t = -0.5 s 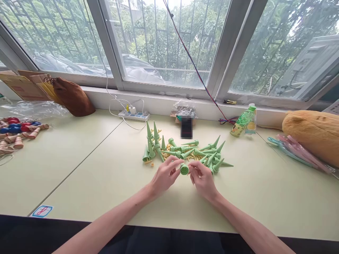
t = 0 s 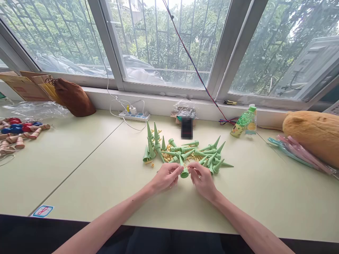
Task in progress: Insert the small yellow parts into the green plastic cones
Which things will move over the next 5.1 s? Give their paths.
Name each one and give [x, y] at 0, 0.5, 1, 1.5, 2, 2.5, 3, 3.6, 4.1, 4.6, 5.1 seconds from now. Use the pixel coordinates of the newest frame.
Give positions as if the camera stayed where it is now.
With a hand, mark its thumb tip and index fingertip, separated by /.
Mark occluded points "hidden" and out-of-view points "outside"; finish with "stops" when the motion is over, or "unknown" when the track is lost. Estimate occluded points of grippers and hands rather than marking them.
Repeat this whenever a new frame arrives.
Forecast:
green plastic cone: [184, 171] [183, 167] [184, 168] [185, 170] [186, 173] [185, 172] [183, 170] [183, 174] [181, 174] [178, 176] [178, 178]
left hand: [184, 167]/[178, 178] [186, 174]/[182, 177] [183, 171]/[187, 163] [186, 167]/[184, 169] [187, 173]/[186, 167] [185, 173]/[186, 166] [183, 165]/[184, 160] [185, 167]/[187, 164] [184, 165]/[188, 163] [186, 167]/[193, 168] [186, 168]/[194, 170]
right hand: [190, 169]/[188, 172] [189, 168]/[188, 173] [190, 167]/[189, 170] [190, 167]/[188, 170] [190, 168]/[188, 171] [189, 168]/[189, 171] [188, 168]/[188, 173] [186, 170]/[190, 178] [188, 170]/[187, 174] [187, 174]/[185, 177] [186, 175]/[185, 179]

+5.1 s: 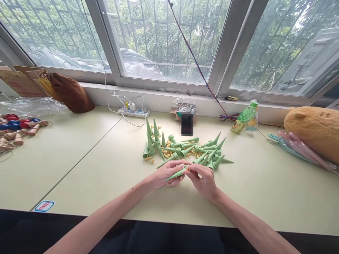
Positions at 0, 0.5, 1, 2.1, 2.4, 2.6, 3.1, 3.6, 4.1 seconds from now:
small yellow plastic part: [186, 169] [186, 167] [190, 158] [183, 162] [186, 161] [186, 161] [188, 162] [186, 165] [185, 165]
left hand: [185, 165]/[194, 166] [185, 162]/[189, 163] [182, 165]/[183, 161] stops
right hand: [186, 171]/[185, 175] [186, 169]/[184, 168] [191, 162]/[188, 158] [189, 166]/[182, 164] [190, 165]/[183, 162] [190, 165]/[184, 162] [190, 165]/[184, 162] [187, 168]/[183, 165] [188, 167]/[184, 167]

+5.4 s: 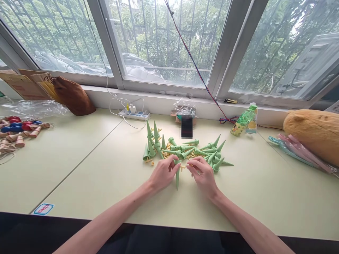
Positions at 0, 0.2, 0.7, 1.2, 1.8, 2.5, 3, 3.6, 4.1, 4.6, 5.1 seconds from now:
right hand: [189, 165]/[185, 166] [189, 166]/[186, 165] [187, 168]/[185, 166] stops

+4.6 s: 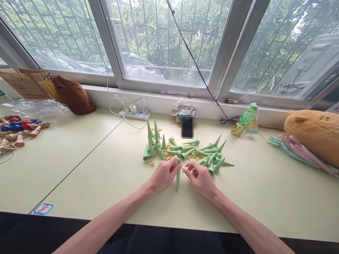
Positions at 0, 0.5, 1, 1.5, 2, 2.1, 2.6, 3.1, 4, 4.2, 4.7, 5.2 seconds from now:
right hand: [185, 170]/[185, 170] [185, 169]/[186, 172] [186, 168]/[186, 176] [185, 169]/[188, 178] [185, 170]/[185, 173] [186, 169]/[187, 175] [185, 170]/[185, 172] [185, 169]/[188, 178] [184, 172]/[185, 172] [185, 172]/[186, 175] [184, 172]/[184, 172] [186, 170]/[187, 177]

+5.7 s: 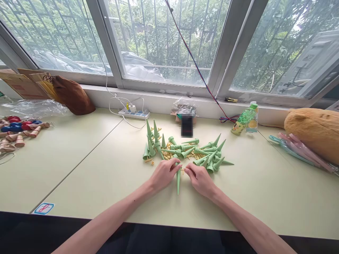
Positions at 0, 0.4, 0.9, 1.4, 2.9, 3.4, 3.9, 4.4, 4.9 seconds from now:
green plastic cone: [179, 175] [180, 172] [180, 168] [178, 168] [176, 165] [179, 165] [176, 163] [158, 124] [139, 140]
small yellow plastic part: [183, 169] [184, 169] [186, 169] [185, 168] [184, 167] [185, 167] [179, 159] [159, 125] [140, 137]
left hand: [180, 165]/[181, 166] [179, 164]/[181, 164] [177, 170]/[184, 164] [185, 171]/[185, 168] [183, 168]/[183, 167] [182, 170]/[182, 168] [177, 162]/[173, 166] [157, 125]/[154, 126] [141, 136]/[138, 141]
right hand: [186, 169]/[188, 176] [187, 166]/[188, 174] [188, 165]/[190, 175] [187, 167]/[189, 175] [187, 167]/[188, 175] [188, 164]/[192, 173] [186, 167]/[194, 176] [180, 173]/[195, 180] [181, 172]/[195, 181]

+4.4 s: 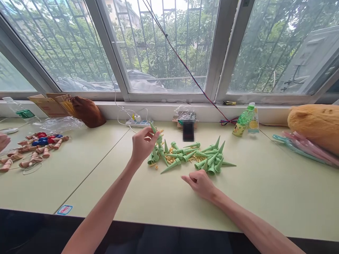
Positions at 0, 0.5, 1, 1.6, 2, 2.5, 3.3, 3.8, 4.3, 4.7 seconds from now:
green plastic cone: [155, 131] [143, 146] [146, 150] stops
small yellow plastic part: [161, 132] [146, 144] hidden hidden hidden hidden hidden hidden hidden hidden
green plastic cone: [151, 159] [151, 159] [151, 159] [151, 159] [151, 161] [150, 163] [143, 164] [145, 163] [162, 161] [186, 157]
left hand: [159, 132]/[157, 133] [146, 143]/[144, 147] [151, 148]/[148, 153] [151, 158]/[150, 156] [155, 166]/[155, 161] [154, 168]/[155, 166] [146, 168]/[147, 166] [148, 167]/[150, 166] [163, 172]/[167, 169] [186, 166]/[191, 164]
right hand: [183, 176]/[199, 182] [184, 175]/[198, 184] [185, 175]/[199, 183] [185, 176]/[198, 182] [185, 175]/[198, 182] [185, 176]/[198, 182] [185, 175]/[198, 182] [185, 176]/[197, 182] [186, 175]/[195, 182] [188, 171]/[186, 169]

